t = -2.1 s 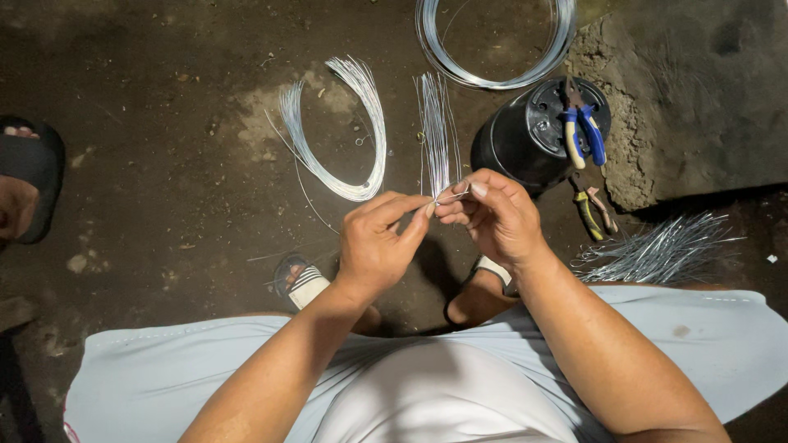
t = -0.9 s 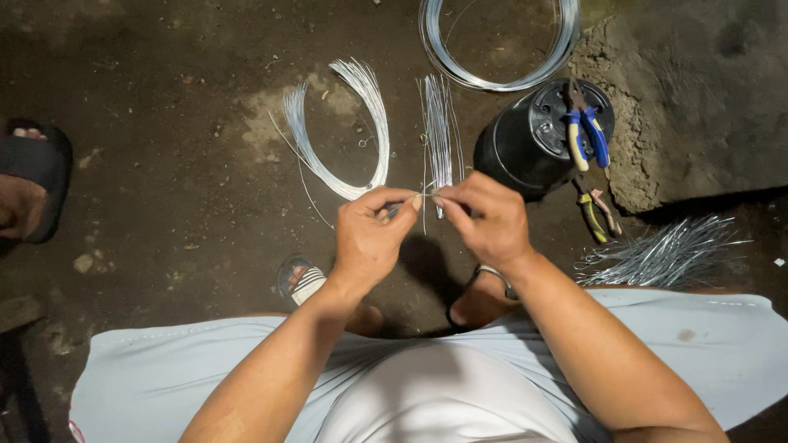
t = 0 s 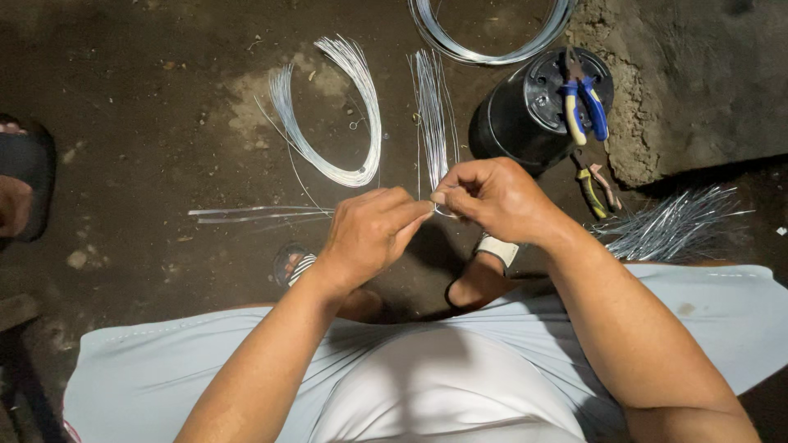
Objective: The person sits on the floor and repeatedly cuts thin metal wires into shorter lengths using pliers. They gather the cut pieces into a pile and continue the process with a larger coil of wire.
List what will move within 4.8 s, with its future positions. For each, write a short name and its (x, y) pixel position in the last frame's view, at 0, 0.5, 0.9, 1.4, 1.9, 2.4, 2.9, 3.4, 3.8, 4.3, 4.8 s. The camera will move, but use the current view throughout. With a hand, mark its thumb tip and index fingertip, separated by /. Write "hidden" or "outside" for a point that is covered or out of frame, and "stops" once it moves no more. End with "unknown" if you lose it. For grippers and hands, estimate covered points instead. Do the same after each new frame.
twisted bunch of thin wires: (435, 209) (439, 221) (440, 223) (437, 218) (427, 205) (428, 200) (438, 223) (427, 207) (430, 208) (442, 231) (422, 211)
left hand: (427, 219)/(430, 207) (433, 225)/(441, 238) (430, 232)/(436, 225) (426, 229)/(434, 224) (417, 211)/(420, 205) (419, 206)/(419, 197) (427, 230)/(430, 222) (415, 214)/(417, 204) (420, 216)/(421, 206) (430, 237)/(431, 231) (412, 215)/(413, 204)
right hand: (439, 198)/(442, 205) (446, 215)/(445, 209) (450, 212)/(449, 216) (446, 216)/(443, 223) (438, 208)/(430, 214) (440, 217)/(439, 212) (457, 218)/(452, 207) (438, 222)/(431, 224) (444, 227)/(447, 217) (444, 224)/(439, 227) (433, 228)/(426, 228)

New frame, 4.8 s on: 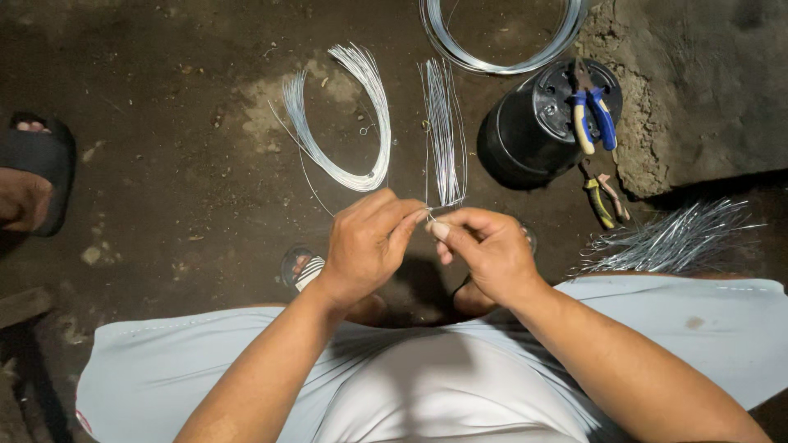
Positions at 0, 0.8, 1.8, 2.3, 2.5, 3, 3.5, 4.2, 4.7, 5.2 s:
twisted bunch of thin wires: (430, 212) (452, 234) (438, 218) (429, 215) (436, 220) (446, 235) (440, 224) (440, 237) (443, 246) (420, 252)
left hand: (420, 216)/(421, 205) (440, 244)/(442, 238) (422, 226)/(426, 220) (418, 222)/(420, 216) (424, 228)/(426, 222) (436, 241)/(434, 234) (427, 232)/(425, 225) (431, 246)/(428, 239) (432, 255)/(433, 246) (414, 255)/(412, 254)
right hand: (440, 229)/(434, 229) (461, 224)/(459, 224) (449, 226)/(447, 236) (452, 230)/(462, 224) (446, 238)/(450, 209) (458, 229)/(463, 239) (462, 223)/(455, 206) (452, 244)/(454, 232) (453, 250)/(458, 247) (451, 276)/(439, 257)

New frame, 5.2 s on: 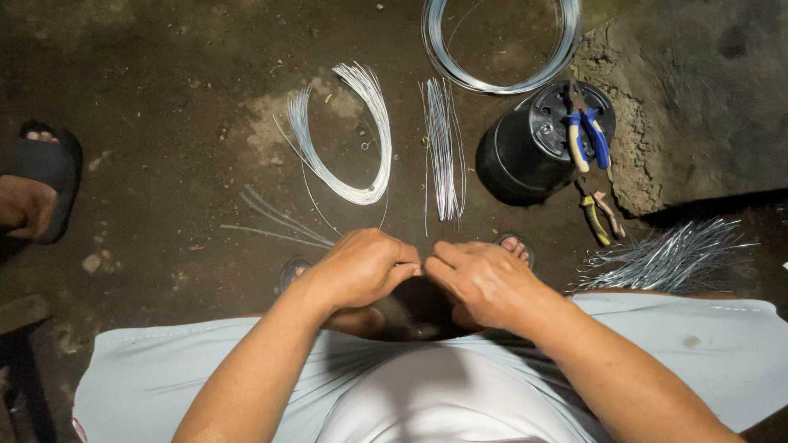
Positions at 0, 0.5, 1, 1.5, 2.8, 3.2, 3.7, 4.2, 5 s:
twisted bunch of thin wires: (421, 267) (439, 176) (429, 169) (425, 124) (423, 117) (429, 131) (425, 121) (429, 125) (432, 127)
blue and cream handled pliers: (582, 123) (582, 123) (585, 121) (583, 113) (422, 217) (434, 225) (430, 218) (423, 224) (425, 222)
left hand: (416, 270)/(414, 268) (447, 239)/(439, 202) (427, 212)/(426, 199) (400, 194)/(394, 181) (380, 189)/(383, 189) (383, 199)/(391, 217) (385, 197)/(395, 212) (384, 193)/(396, 209) (395, 203)/(387, 186)
right hand: (451, 291)/(440, 273) (450, 215)/(443, 212) (558, 135)/(584, 114) (581, 128)/(606, 118) (437, 233)/(439, 224) (446, 238)/(447, 234) (440, 236)/(437, 214) stops

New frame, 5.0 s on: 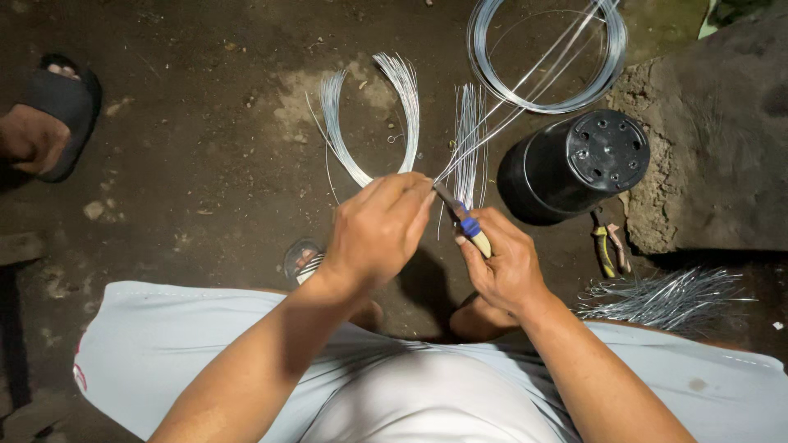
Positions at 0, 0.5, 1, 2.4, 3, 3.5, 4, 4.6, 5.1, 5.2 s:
twisted bunch of thin wires: (484, 130) (473, 122) (468, 128) (484, 148) stops
left hand: (431, 200)/(426, 181) (419, 195)/(420, 177) (419, 192)/(420, 177) (420, 188)/(430, 199) stops

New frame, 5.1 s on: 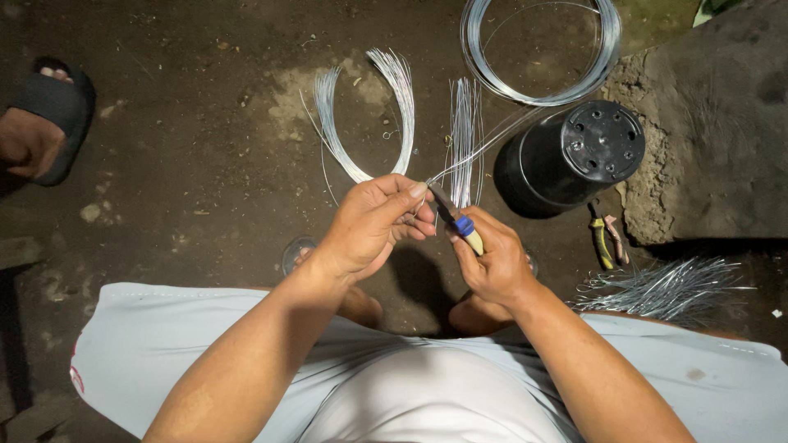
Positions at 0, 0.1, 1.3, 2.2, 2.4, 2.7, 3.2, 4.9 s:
twisted bunch of thin wires: (478, 150) (479, 149) (513, 151) (554, 154) (562, 157) (559, 145) (644, 155) hidden
blue and cream handled pliers: (461, 224) (460, 222) (623, 148) stops
single thin wire strand: (332, 194) (332, 194) (332, 194) (332, 194) (332, 194) (332, 194) (332, 194) (338, 210)
left hand: (415, 188)/(425, 198) (415, 188)/(426, 198) (439, 208)/(448, 194) (450, 217)/(463, 227) (451, 212)/(460, 227) (456, 212)/(455, 230) (481, 247)/(484, 236) (345, 218)/(325, 206)
right hand: (455, 237)/(451, 223) (455, 236)/(451, 222) (516, 187)/(516, 156) (475, 199)/(460, 211) (480, 198)/(462, 214) (495, 182)/(470, 198) (570, 200)/(540, 196) unknown

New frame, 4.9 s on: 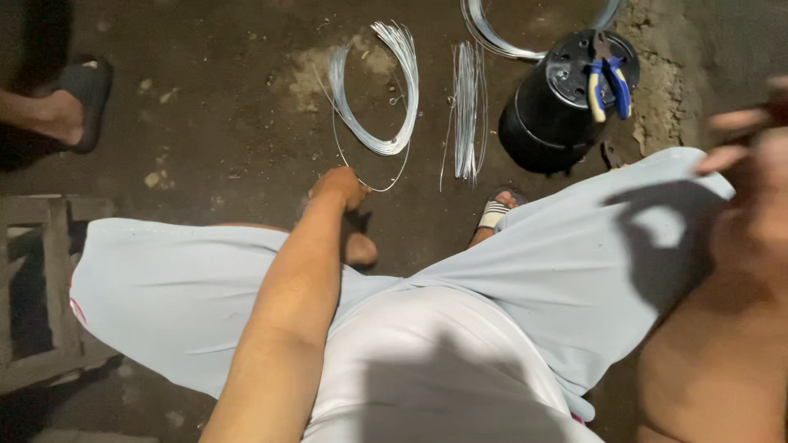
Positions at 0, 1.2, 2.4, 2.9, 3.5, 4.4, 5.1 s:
single thin wire strand: (363, 185) (382, 188) (397, 126) (397, 213) (456, 122) (399, 158) (369, 157)
left hand: (368, 190)/(351, 181) (375, 177)/(379, 170) (358, 114)/(375, 104) (368, 100)/(381, 89) (442, 143)/(447, 131) (375, 102)/(394, 98) (212, 95)/(235, 95)

